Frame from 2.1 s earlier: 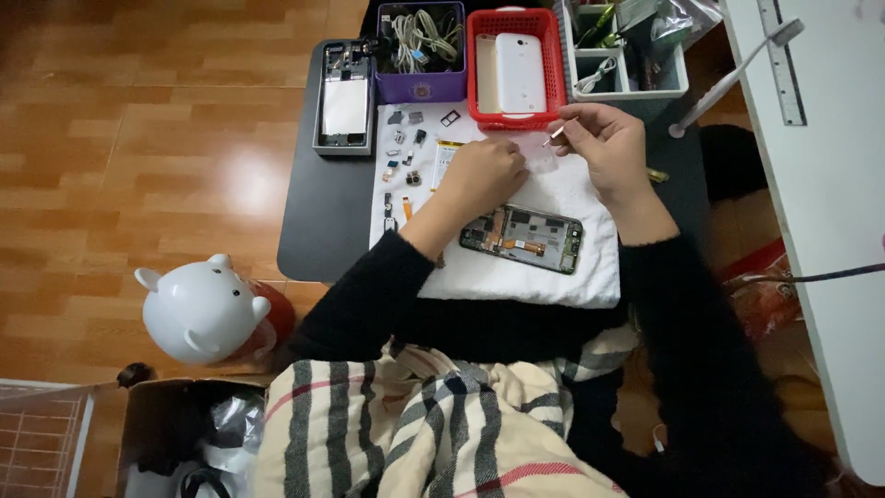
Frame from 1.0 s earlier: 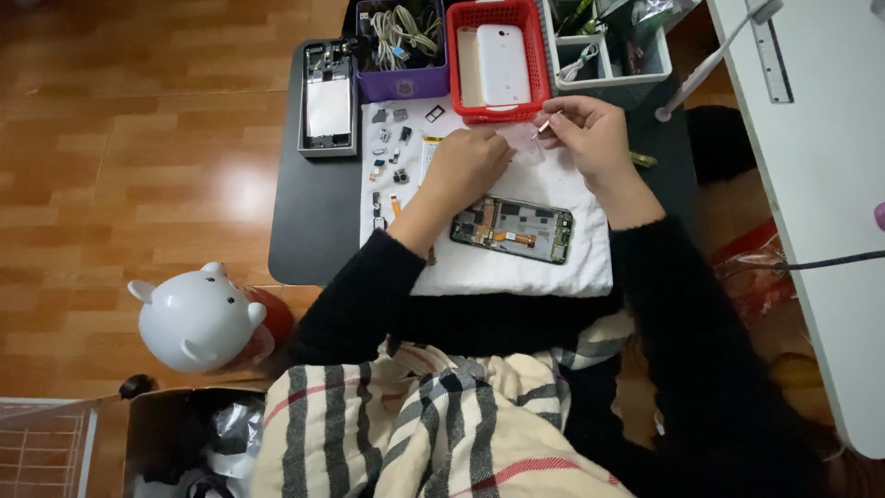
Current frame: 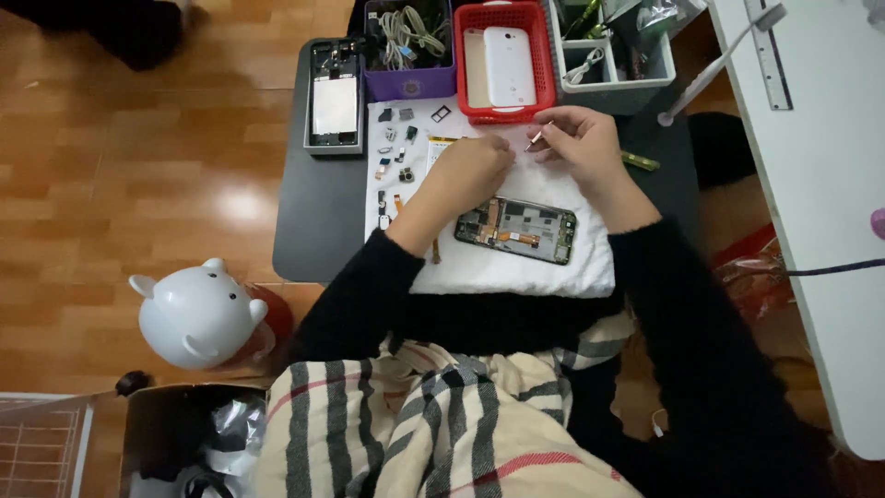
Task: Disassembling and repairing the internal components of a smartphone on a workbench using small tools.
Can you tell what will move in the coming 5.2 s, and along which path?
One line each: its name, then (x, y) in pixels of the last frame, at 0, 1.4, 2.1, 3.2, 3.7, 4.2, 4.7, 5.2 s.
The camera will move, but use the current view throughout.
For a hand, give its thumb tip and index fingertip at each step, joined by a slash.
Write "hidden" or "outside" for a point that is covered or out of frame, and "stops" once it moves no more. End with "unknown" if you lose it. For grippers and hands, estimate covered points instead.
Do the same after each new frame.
small silver screwdriver: (536, 136) (536, 136) (557, 121) hidden (619, 200) stops
short orange flex cable: (519, 237) (519, 237) (519, 237) (519, 237) (489, 237) (489, 240) (456, 227) (418, 212)
left hand: (503, 169)/(506, 167) (505, 176)/(503, 166) (512, 225)/(500, 229) (498, 243)/(496, 224) (490, 250)/(487, 247) (489, 249)/(486, 247) (498, 253)/(493, 238) (399, 205)/(403, 206)
right hand: (544, 126)/(536, 115) (545, 119)/(545, 111) (565, 107)/(562, 103) (534, 177)/(516, 189) (497, 241)/(502, 239) (497, 243)/(499, 237) (501, 240)/(501, 243) (557, 208)/(548, 201)

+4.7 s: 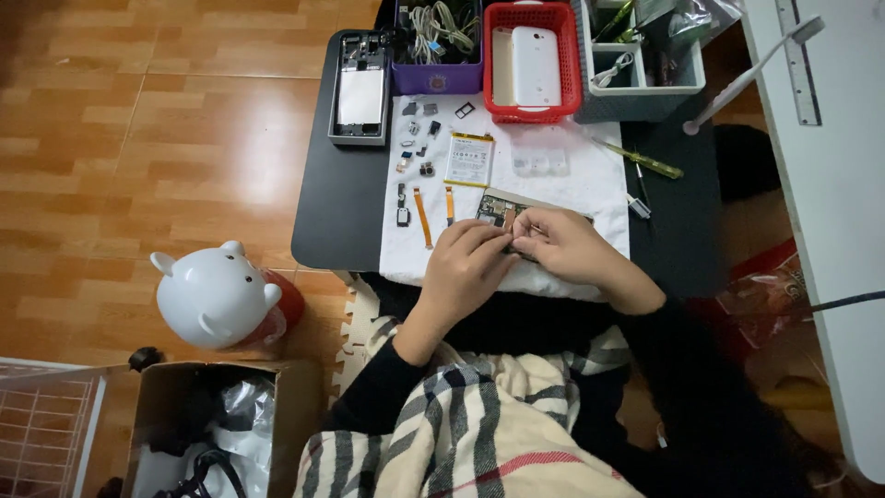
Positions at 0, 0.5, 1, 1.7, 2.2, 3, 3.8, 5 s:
short orange flex cable: (474, 223) (438, 206) stops
left hand: (515, 252)/(511, 236) (420, 198)/(423, 199) (426, 184)/(426, 186) (427, 189)/(428, 172) (492, 259)/(488, 197) (494, 261)/(486, 199) (563, 278)/(563, 264) (562, 280)/(562, 266)
right hand: (518, 239)/(518, 242) (578, 210)/(569, 202) (605, 207)/(595, 199) (605, 208)/(597, 200) (607, 206)/(597, 200) (659, 208)/(640, 196) (582, 257)/(590, 257) (586, 247)/(591, 256)

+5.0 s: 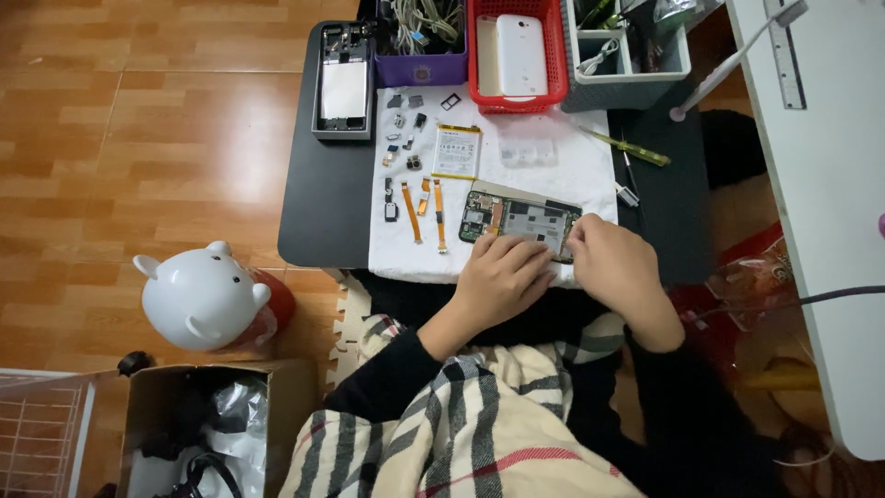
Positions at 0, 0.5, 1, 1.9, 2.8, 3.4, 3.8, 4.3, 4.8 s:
small circuit board with antenna wire: (570, 230) (570, 230) (570, 230) (570, 230) (570, 230) (570, 230) (557, 246) (551, 246) (556, 216)
left hand: (552, 270)/(551, 257) (552, 270)/(551, 256) (550, 269)/(550, 255) (553, 268)/(552, 258) (568, 254)/(552, 240) (554, 240)/(557, 221) (544, 264)/(544, 259) (542, 270)/(540, 261) (545, 276)/(549, 257)
right hand: (574, 237)/(580, 246) (626, 240)/(602, 229) (588, 247)/(593, 234) (583, 253)/(584, 257) (595, 240)/(592, 244) (606, 242)/(603, 243) (574, 240)/(549, 234) (555, 236)/(545, 244) (574, 185)/(558, 199)

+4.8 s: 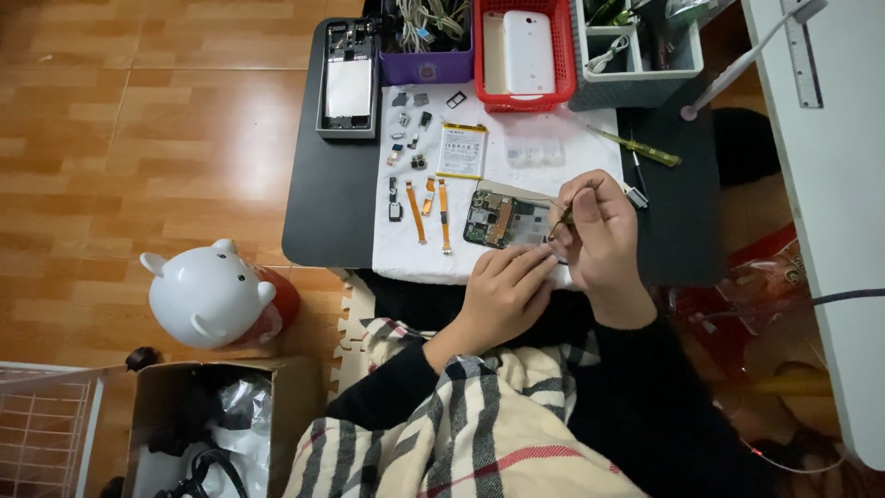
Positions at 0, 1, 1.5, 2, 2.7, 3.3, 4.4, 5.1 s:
phone motherboard with copper shield: (496, 219) (469, 201) (343, 215) (376, 205) (340, 214) stops
small circuit board with antenna wire: (566, 217) (569, 224) (397, 181) (438, 145) (392, 149) (357, 153) stops
grey phone midframe: (524, 224) (514, 231) (514, 231) (514, 231) (514, 231) (514, 231) (521, 258) (519, 275)
phone display panel: (527, 194) (527, 194) (527, 194) (527, 194) (527, 194) (527, 194) (526, 218) (529, 221)
left hand: (553, 277)/(557, 258) (464, 199)/(455, 176) (324, 212)/(306, 197) (361, 206)/(343, 191) (345, 223)/(317, 222) (338, 225)/(324, 227) (500, 277)/(496, 277) (489, 281)/(487, 284)
right hand: (585, 186)/(567, 200) (577, 196)/(568, 211) (383, 160)/(395, 163) (423, 113)/(442, 133) (345, 148)/(343, 153) (493, 121)/(488, 131) (571, 265)/(579, 230) (569, 269)/(585, 221)

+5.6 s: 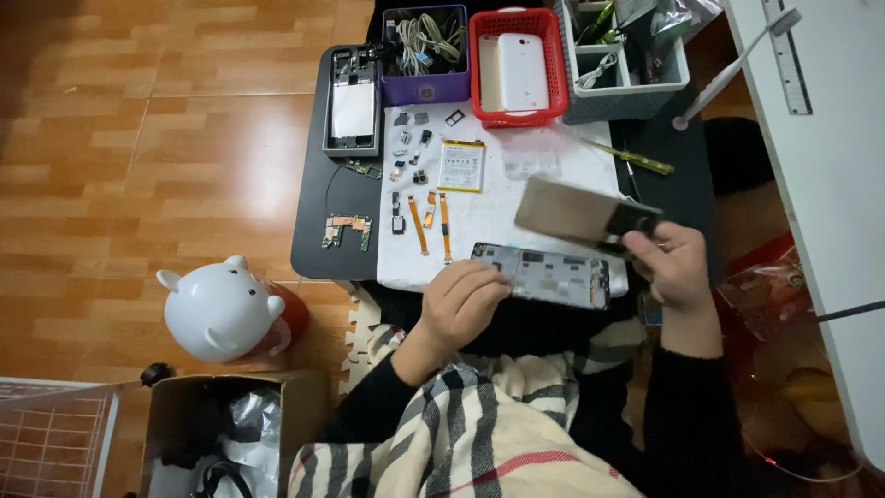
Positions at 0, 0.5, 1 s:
grey phone midframe: (541, 277) (553, 244) (547, 263)
phone display panel: (588, 219) (693, 157) (584, 242)
left hand: (511, 283)/(507, 290) (527, 257)/(527, 261) (534, 259)/(517, 212)
right hand: (622, 231)/(636, 251) (701, 214)/(697, 229) (622, 255)/(627, 261)

